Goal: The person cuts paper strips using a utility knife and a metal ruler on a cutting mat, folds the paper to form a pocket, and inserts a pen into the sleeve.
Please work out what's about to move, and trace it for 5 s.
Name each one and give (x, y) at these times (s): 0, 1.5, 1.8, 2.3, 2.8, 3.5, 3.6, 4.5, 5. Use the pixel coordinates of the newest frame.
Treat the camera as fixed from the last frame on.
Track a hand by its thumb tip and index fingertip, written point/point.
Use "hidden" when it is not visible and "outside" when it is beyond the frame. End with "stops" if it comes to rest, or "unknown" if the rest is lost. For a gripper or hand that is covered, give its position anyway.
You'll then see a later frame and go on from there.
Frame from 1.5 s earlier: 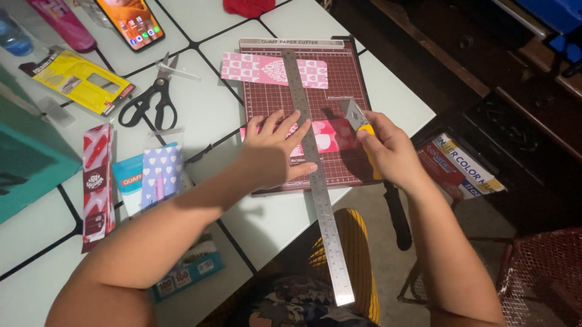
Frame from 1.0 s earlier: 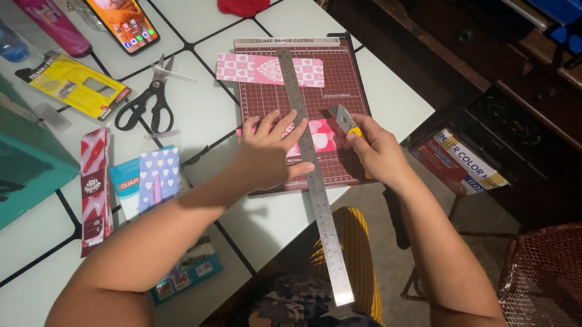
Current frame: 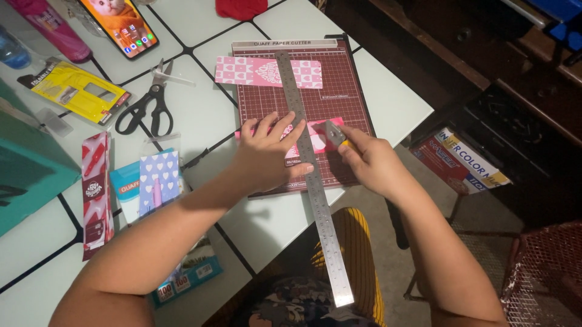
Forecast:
yellow utility knife: (342, 143) (325, 140) (318, 138) (313, 138) (309, 140) (309, 150) (309, 151) (339, 163) (345, 83)
long metal ruler: (314, 179) (314, 179) (313, 179) (308, 175) (306, 174) (305, 172) (306, 173) (304, 164) (301, 154)
pink Valentine's Day paper strip: (293, 140) (292, 140) (290, 141) (285, 139) (282, 139) (283, 137) (283, 137) (284, 132) (282, 125)
left hand: (311, 168)/(301, 125) (313, 164)/(303, 123) (314, 164)/(303, 123) (306, 161)/(303, 121) (304, 158)/(302, 120) (305, 156)/(301, 118) (307, 156)/(301, 118) (312, 154)/(302, 114) (266, 122)/(240, 89)
right hand: (340, 144)/(337, 127) (330, 147)/(332, 131) (328, 144)/(328, 134) (325, 144)/(327, 144) (322, 147)/(326, 145) (323, 163)/(327, 148) (324, 163)/(328, 147) (337, 149)/(326, 129) (337, 89)/(340, 65)

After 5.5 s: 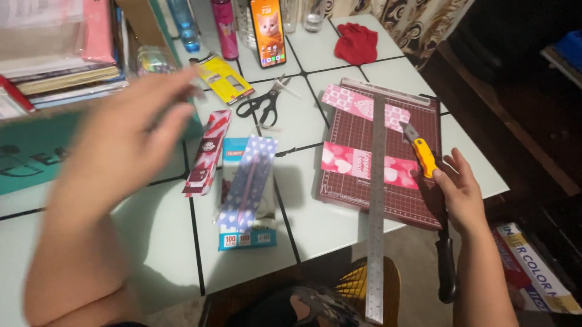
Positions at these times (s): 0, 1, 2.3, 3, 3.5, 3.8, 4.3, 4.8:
purple heart-print sleeve in clear wrap: (247, 183) (247, 183) (247, 183) (247, 183) (330, 141) (374, 134) (417, 147) (423, 143)
lilac pen: (247, 189) (247, 189) (247, 189) (247, 189) (327, 160) (384, 144) (427, 150) (432, 148)
left hand: (184, 111)/(198, 73) (177, 83)/(167, 51) (169, 64)/(166, 56) (267, 123)/(261, 95) (333, 67)/(341, 58) (313, 66)/(317, 60) (317, 139)/(331, 142) (328, 163)/(340, 162)
right hand: (437, 172)/(454, 151) (429, 176)/(435, 162) (428, 178)/(441, 156) (393, 213)/(394, 184) (327, 209)/(340, 153) (412, 179)/(418, 178) (495, 161)/(491, 161) (520, 129)/(518, 141)

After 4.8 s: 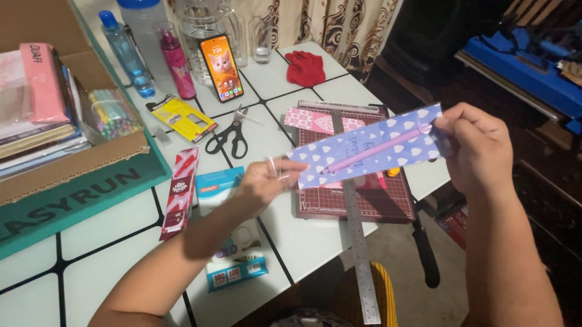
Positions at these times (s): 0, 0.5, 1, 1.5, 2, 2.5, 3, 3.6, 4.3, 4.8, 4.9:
purple heart-print sleeve in clear wrap: (368, 147) (351, 152) (356, 159) (355, 168) (348, 168) (355, 170) (364, 146) (364, 116) (363, 133) (374, 123) (380, 121)
lilac pen: (376, 150) (358, 155) (363, 161) (363, 170) (355, 173) (360, 175) (369, 149) (371, 120) (335, 161) (318, 163) (321, 163)
left hand: (295, 179)/(306, 177) (286, 160)/(284, 152) (288, 162)/(287, 156) (292, 168)/(294, 166) (288, 163)/(288, 154) (292, 165)/(295, 167) (290, 163)/(282, 167) (296, 165)/(298, 166) (308, 195)/(313, 167) (296, 186)/(305, 170) (297, 184)/(300, 174)
right hand: (440, 122)/(440, 133) (409, 140)/(407, 139) (414, 151)/(412, 149) (416, 161)/(414, 159) (408, 174)/(404, 167) (417, 164)/(411, 161) (431, 125)/(428, 130) (428, 67)/(428, 74) (359, 124)/(357, 105) (378, 103)/(368, 89) (397, 95)/(381, 86)

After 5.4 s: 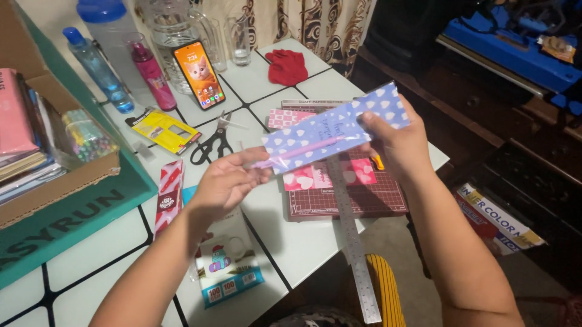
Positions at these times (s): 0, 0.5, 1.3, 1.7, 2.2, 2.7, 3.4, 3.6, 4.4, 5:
long metal ruler: (344, 202) (344, 202) (344, 202) (339, 208) (327, 116) (313, 124) stops
pink Valentine's Day paper strip: (329, 174) (329, 174) (329, 174) (329, 174) (329, 174) (329, 174) (329, 174) (329, 174) (348, 219) (376, 202)
purple heart-print sleeve in clear wrap: (336, 130) (329, 129) (236, 205) (222, 217) stops
lilac pen: (296, 153) (295, 156) (127, 141) (192, 157) (214, 176) (255, 227) (337, 177) (358, 174) (378, 173) (416, 192)
left hand: (255, 178)/(266, 154) (259, 174)/(266, 160) (72, 186)/(73, 179) (173, 160)/(172, 148) (197, 168)/(193, 145) (250, 205)/(261, 183) (322, 164)/(326, 145) (322, 167)/(322, 144) (346, 214)/(343, 187) (364, 241)/(360, 235)
right hand: (361, 115)/(370, 104) (364, 119)/(368, 113) (263, 202)/(269, 172) (339, 258)/(352, 237) (411, 150)/(392, 120) (356, 132)/(339, 115) (342, 198)/(332, 190) (361, 190)/(350, 185) (370, 180)/(368, 169) (466, 181)/(424, 203)

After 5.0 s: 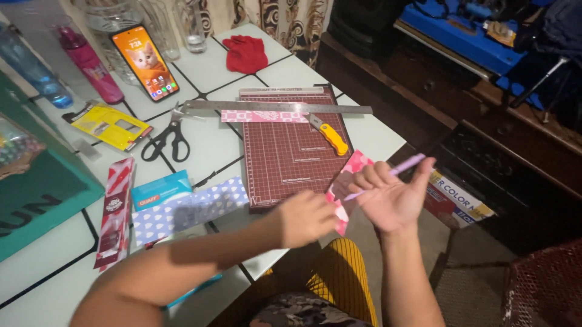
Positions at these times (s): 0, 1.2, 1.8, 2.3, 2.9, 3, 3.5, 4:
pink Valentine's Day paper strip: (346, 189) (292, 185) (294, 187) stops
lilac pen: (386, 176) (360, 175) (351, 176) (349, 179) (344, 181) (344, 181) (347, 184) (346, 178)
left hand: (338, 228)/(333, 223) (323, 204)/(321, 189) (311, 197)/(309, 192) (305, 196)/(304, 191) (303, 200)/(302, 193) (303, 199)/(302, 192) (309, 216)/(310, 225) (317, 215)/(322, 227)
right hand: (431, 163)/(394, 186) (413, 161)/(379, 181) (355, 172)/(356, 168) (344, 180)/(348, 169) (369, 172)/(364, 159) (369, 174)/(367, 162) (362, 175)/(352, 158) (348, 186)/(345, 162)

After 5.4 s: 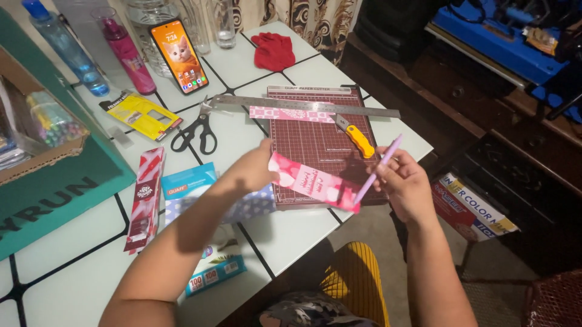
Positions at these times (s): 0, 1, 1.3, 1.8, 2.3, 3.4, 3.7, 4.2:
pink Valentine's Day paper strip: (314, 183) (340, 169) (326, 194) (310, 198) (309, 194) (320, 193) (322, 196) (330, 184)
lilac pen: (377, 170) (370, 143) (388, 137) (380, 143) (376, 141) (376, 148) (367, 151) (367, 147)
left hand: (280, 176)/(272, 142) (336, 162)/(340, 163) (326, 162)/(326, 175) (322, 167)/(328, 146) (324, 167)/(315, 125) (331, 194)/(329, 150) (332, 187)/(332, 168) (327, 214)/(337, 156)
right hand: (379, 166)/(377, 152) (386, 133)/(387, 117) (405, 130)/(414, 107) (394, 135)/(416, 105) (393, 132)/(416, 98) (387, 144)/(420, 100) (374, 147)/(401, 106) (378, 139)/(384, 117)

